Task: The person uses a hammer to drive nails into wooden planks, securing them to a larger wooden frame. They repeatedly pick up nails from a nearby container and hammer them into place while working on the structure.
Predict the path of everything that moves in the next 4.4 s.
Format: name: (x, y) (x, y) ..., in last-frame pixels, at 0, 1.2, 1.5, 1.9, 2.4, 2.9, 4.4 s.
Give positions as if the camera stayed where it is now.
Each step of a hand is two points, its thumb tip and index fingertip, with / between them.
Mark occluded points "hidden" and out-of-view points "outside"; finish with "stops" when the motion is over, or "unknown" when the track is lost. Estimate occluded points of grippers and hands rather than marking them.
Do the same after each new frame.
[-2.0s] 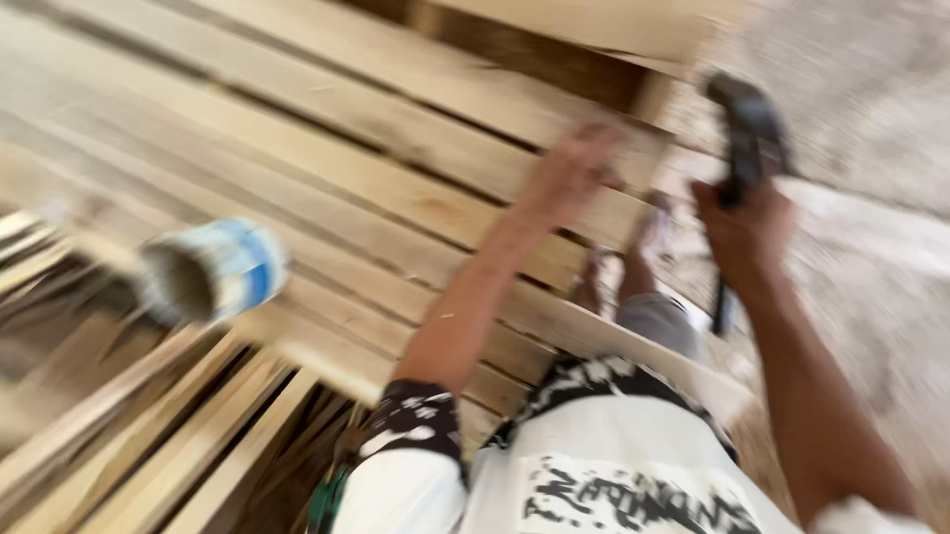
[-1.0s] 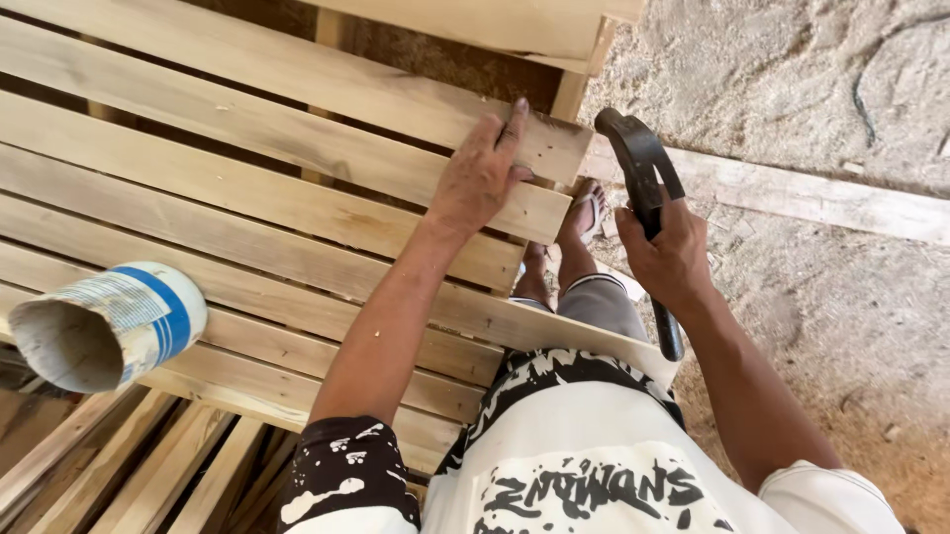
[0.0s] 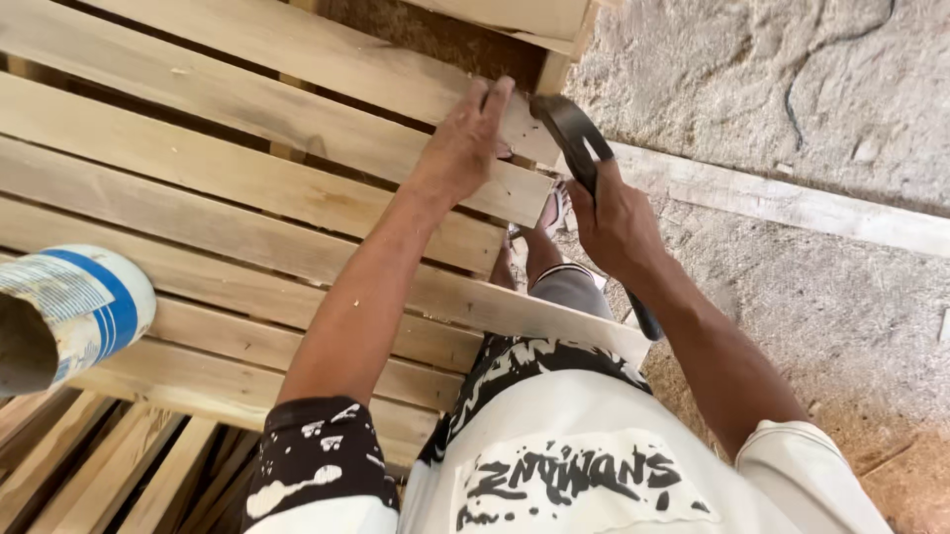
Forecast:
black claw hammer: (589, 181) (719, 277) (766, 352) (796, 309) (835, 252) (894, 66) outside
pale yellow wooden plank: (497, 15) (497, 15) (497, 15) (497, 15) (497, 15) (497, 15) outside
left hand: (495, 149)/(505, 87) (500, 151)/(504, 84) (504, 171)/(500, 122) (538, 207)/(510, 165) (552, 207)/(506, 160) (563, 123)/(540, 118) (392, 218)/(359, 218)
right hand: (578, 203)/(590, 193) (705, 287)/(719, 281) (742, 332)/(753, 337) (787, 368)/(799, 383) (800, 261)/(822, 275) (854, 82)/(872, 89) (580, 21)/(571, 2)

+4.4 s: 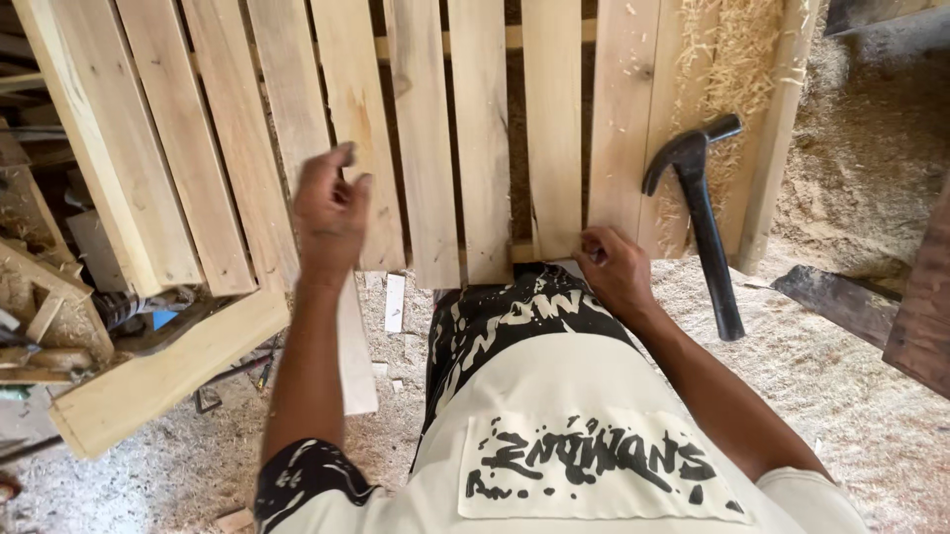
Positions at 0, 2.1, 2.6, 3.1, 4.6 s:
pale yellow wooden plank: (552, 126) (540, 75) (531, 86) (535, 110) (542, 167)
right hand: (573, 250)/(583, 238) (555, 260)/(571, 244) (554, 261)/(569, 245) (551, 260)/(569, 243) (556, 262)/(562, 236)

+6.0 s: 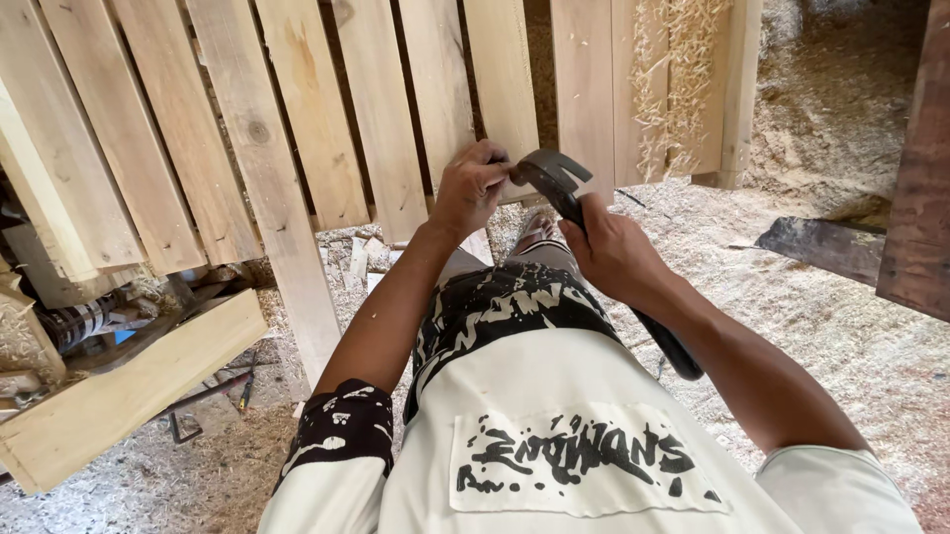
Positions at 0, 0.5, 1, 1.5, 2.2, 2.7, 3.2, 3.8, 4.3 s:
black claw hammer: (586, 230) (585, 228) (606, 220) (601, 236) (595, 207) (590, 213) (563, 212) (594, 205) (624, 213)
left hand: (505, 178)/(518, 173) (507, 181)/(519, 179) (511, 180)/(518, 181) (502, 153)/(519, 77) (504, 158)/(499, 117) (501, 157)/(514, 98) (502, 159)/(494, 122) (507, 154)/(491, 134) (502, 149)/(503, 104)
right hand: (565, 223)/(581, 221) (564, 220)/(581, 215) (584, 229)/(594, 219) (584, 236)/(594, 227) (575, 227)/(589, 202) (562, 221)/(575, 199) (554, 233)/(573, 223) (576, 230)/(589, 222) (605, 230)/(616, 233)

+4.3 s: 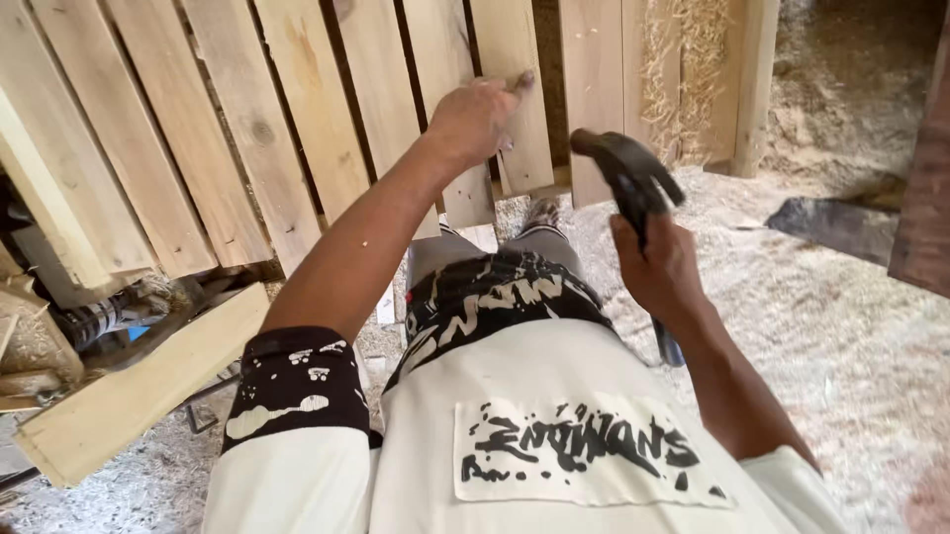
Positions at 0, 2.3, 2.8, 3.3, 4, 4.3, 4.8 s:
black claw hammer: (638, 211) hidden outside stops
pinkish wooden plank: (592, 82) (592, 82) outside outside outside stops
tan wooden plank: (650, 77) (650, 77) (650, 77) (650, 77) outside outside outside

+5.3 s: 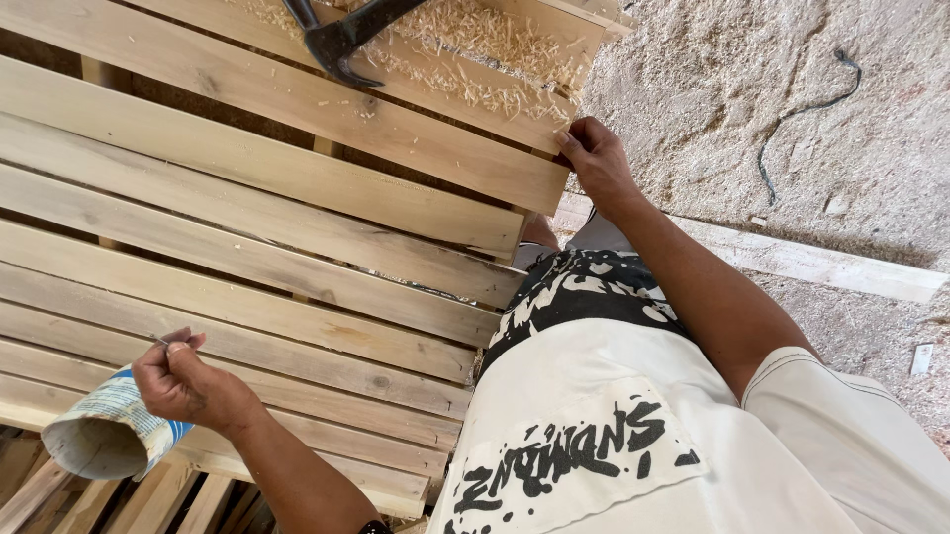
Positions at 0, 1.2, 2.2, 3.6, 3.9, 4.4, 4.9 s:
pinkish wooden plank: (304, 101) (304, 105) (310, 108) (302, 98) (298, 101) (269, 80) (288, 93)
tan wooden plank: (401, 74) (375, 61) stops
small metal nail: (160, 341) (196, 335) (227, 310) (452, 200) (475, 200) (512, 201) (512, 202)
left hand: (174, 349)/(181, 345) (205, 345)/(214, 338) (227, 312)/(234, 310) (463, 217)/(462, 213) (507, 209)/(507, 183) (506, 207)/(505, 204) (506, 210)/(504, 209)
right hand: (561, 135)/(559, 141) (551, 179)/(546, 169) (548, 184)/(551, 173) (549, 181)/(547, 167) (546, 183)/(547, 173) (545, 160)/(577, 113) (547, 155)/(574, 107)

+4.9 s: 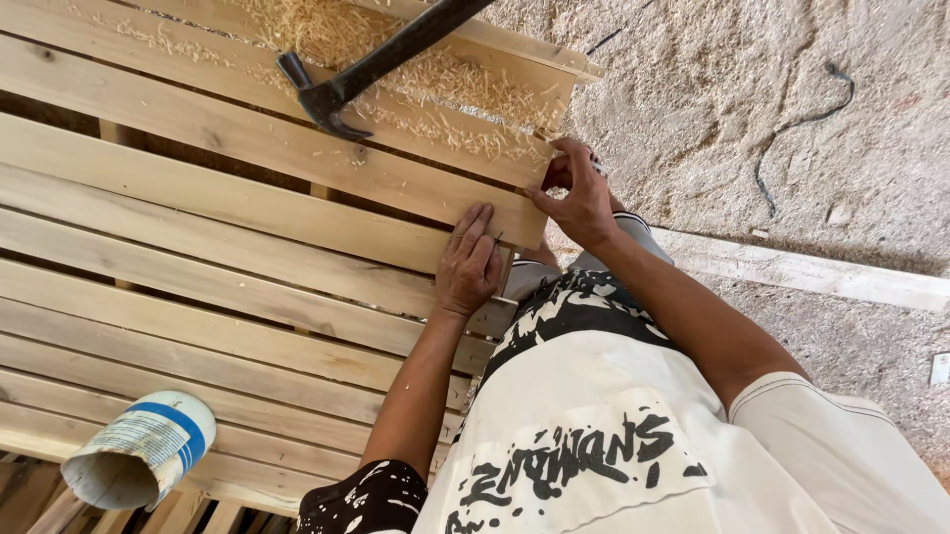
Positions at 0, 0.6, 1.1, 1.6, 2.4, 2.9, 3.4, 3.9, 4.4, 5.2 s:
black claw hammer: (393, 52) (393, 52) (393, 52) (408, 38) (777, 43) (761, 135) (756, 86) (745, 98) (670, 126) (618, 143)
pinkish wooden plank: (282, 144) (282, 140) (290, 152) (390, 179) stops
left hand: (491, 244)/(490, 242) (491, 241)/(490, 239) (488, 241)/(488, 238) (462, 299)/(462, 299) (600, 264)/(598, 271) (598, 253)/(588, 270) (538, 214)/(537, 208) (533, 168)/(530, 159) stops
right hand: (530, 189)/(553, 144) (534, 188)/(555, 142) (579, 151)/(582, 148) (416, 11)/outside (741, 74)/(754, 86) (735, 148)/(755, 155) (734, 114)/(755, 122) (728, 138)/(740, 144) (681, 161)/(670, 147) (633, 173)/(638, 155)

